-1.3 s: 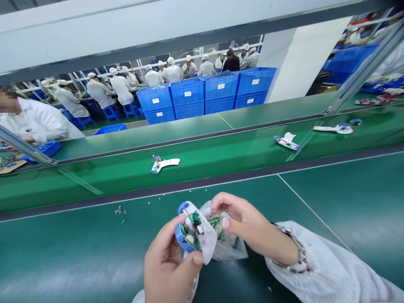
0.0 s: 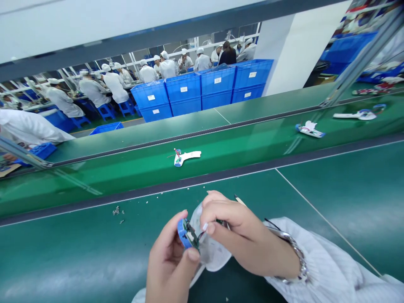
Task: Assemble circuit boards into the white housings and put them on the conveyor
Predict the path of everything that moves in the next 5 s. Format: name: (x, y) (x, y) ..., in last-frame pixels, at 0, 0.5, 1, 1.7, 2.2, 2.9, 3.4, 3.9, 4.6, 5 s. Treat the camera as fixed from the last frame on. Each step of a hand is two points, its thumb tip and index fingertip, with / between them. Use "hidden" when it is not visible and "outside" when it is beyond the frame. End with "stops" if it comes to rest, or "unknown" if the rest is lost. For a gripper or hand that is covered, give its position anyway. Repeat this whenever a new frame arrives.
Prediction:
white housing with circuit board: (205, 242) (204, 250) (199, 251) (265, 134) stops
white housing with circuit board: (187, 157) (187, 157) (187, 157) (187, 157) (214, 153) (215, 251) (187, 229) (190, 237) hidden hidden
left hand: (197, 241)/(185, 212) (208, 258)/(199, 221) (201, 246)/(191, 226) unknown
right hand: (204, 222)/(210, 241) (211, 240)/(233, 256) (210, 242)/(232, 256) unknown

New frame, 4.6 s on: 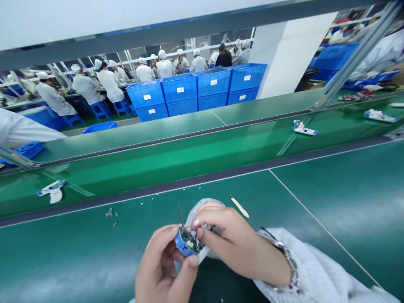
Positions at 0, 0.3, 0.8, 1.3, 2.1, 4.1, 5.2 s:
white housing with circuit board: hidden hidden hidden (198, 245) (198, 254) (351, 117) (351, 117)
white housing with circuit board: (52, 190) (52, 190) (52, 190) (52, 190) (52, 190) (211, 197) (211, 223)
left hand: (195, 246)/(178, 230) (196, 241)/(179, 226) (195, 250)/(184, 224) (200, 267)/(194, 226) (202, 253)/(190, 234) (198, 236)/(199, 248) (188, 217)/(175, 203)
right hand: (196, 226)/(196, 244) (202, 218)/(197, 232) (202, 233)/(218, 255) (211, 247)/(234, 255) (214, 254)/(236, 264) (241, 186)/(208, 184) (221, 216)/(199, 209)

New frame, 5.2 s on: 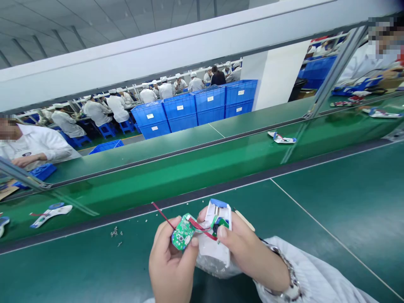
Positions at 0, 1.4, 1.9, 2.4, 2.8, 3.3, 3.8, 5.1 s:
white housing with circuit board: (211, 236) (213, 280) (209, 281) (206, 247) (205, 263) (205, 270) (207, 272) (231, 157)
white housing with circuit board: (50, 215) (50, 215) (50, 215) (50, 215) (50, 215) (50, 215) (50, 215) (154, 186)
left hand: (190, 232)/(178, 218) (211, 275)/(195, 253) (201, 270)/(186, 255) (204, 247)/(203, 235) (200, 254)/(197, 234) (205, 272)/(199, 237) (209, 282)/(204, 241) (197, 273)/(199, 250)
right hand: (217, 227)/(200, 223) (203, 254)/(224, 276) (197, 252)/(206, 261) (216, 227)/(206, 239) (206, 244)/(222, 271) (212, 256)/(222, 281) (219, 265)/(233, 284) (164, 185)/(165, 180)

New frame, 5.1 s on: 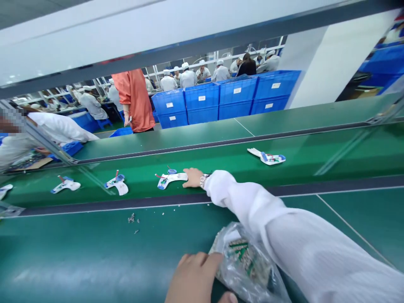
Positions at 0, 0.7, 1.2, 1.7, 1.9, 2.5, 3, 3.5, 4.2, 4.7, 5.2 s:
white housing with circuit board: (172, 178) (248, 238) hidden hidden hidden hidden hidden hidden hidden hidden (280, 155)
left hand: (225, 291)/(224, 262) (211, 242)/(208, 221) (241, 284)/(219, 256) outside/(250, 284) outside/(247, 284) outside/(245, 282) outside/(238, 274) outside/(243, 270) outside/(240, 269) (245, 290)/(225, 259) (252, 292)/(238, 238)
right hand: (183, 178)/(185, 173) (265, 280)/(247, 289) outside outside outside (245, 275)/outside (243, 281)/(251, 296) (262, 295)/outside (266, 295)/outside outside (270, 157)/(271, 157)

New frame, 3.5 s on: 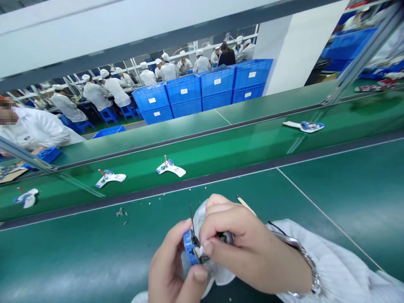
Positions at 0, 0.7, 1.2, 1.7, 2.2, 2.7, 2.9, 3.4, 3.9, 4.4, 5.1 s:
white housing with circuit board: (203, 254) (203, 254) (201, 253) (243, 140) (354, 109) stops
white housing with circuit board: (171, 168) (171, 168) (171, 168) (171, 168) (194, 164) (201, 221) (210, 260) (202, 234) hidden hidden hidden
left hand: (206, 262)/(191, 223) (205, 263)/(193, 225) (204, 243)/(191, 225) (216, 247)/(209, 211) (185, 210)/(185, 203) (208, 236)/(203, 215) (205, 224)/(214, 233) (191, 225)/(205, 219) (190, 233)/(186, 215) (188, 229)/(185, 214) (196, 242)/(195, 222)
right hand: (204, 237)/(214, 260) (210, 237)/(219, 258) (212, 242)/(224, 262) (238, 143)/(239, 142) (201, 178)/(201, 176) (238, 232)/(205, 247) (258, 285)/(236, 261) (241, 263)/(229, 297) (209, 227)/(198, 226) (202, 223)/(213, 245) (203, 230)/(217, 250)

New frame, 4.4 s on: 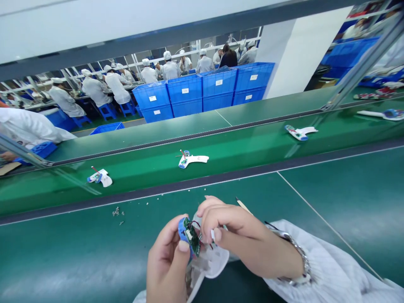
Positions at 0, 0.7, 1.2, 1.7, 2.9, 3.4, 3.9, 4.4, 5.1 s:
white housing with circuit board: hidden hidden hidden (200, 240) (221, 138) stops
white housing with circuit board: (193, 159) (193, 159) (193, 159) (193, 159) (232, 158) (223, 219) (205, 225) (212, 252) (212, 247)
left hand: (189, 234)/(185, 217) (198, 249)/(196, 226) (201, 245)/(198, 226) (214, 247)/(208, 230) unknown
right hand: (205, 228)/(215, 252) (204, 235)/(219, 257) (207, 236)/(222, 257) (213, 239)/(235, 252) (230, 163)/(230, 161) (230, 257)/(227, 256) (211, 221)/(204, 212) (195, 238)/(208, 241) (201, 240)/(197, 236)

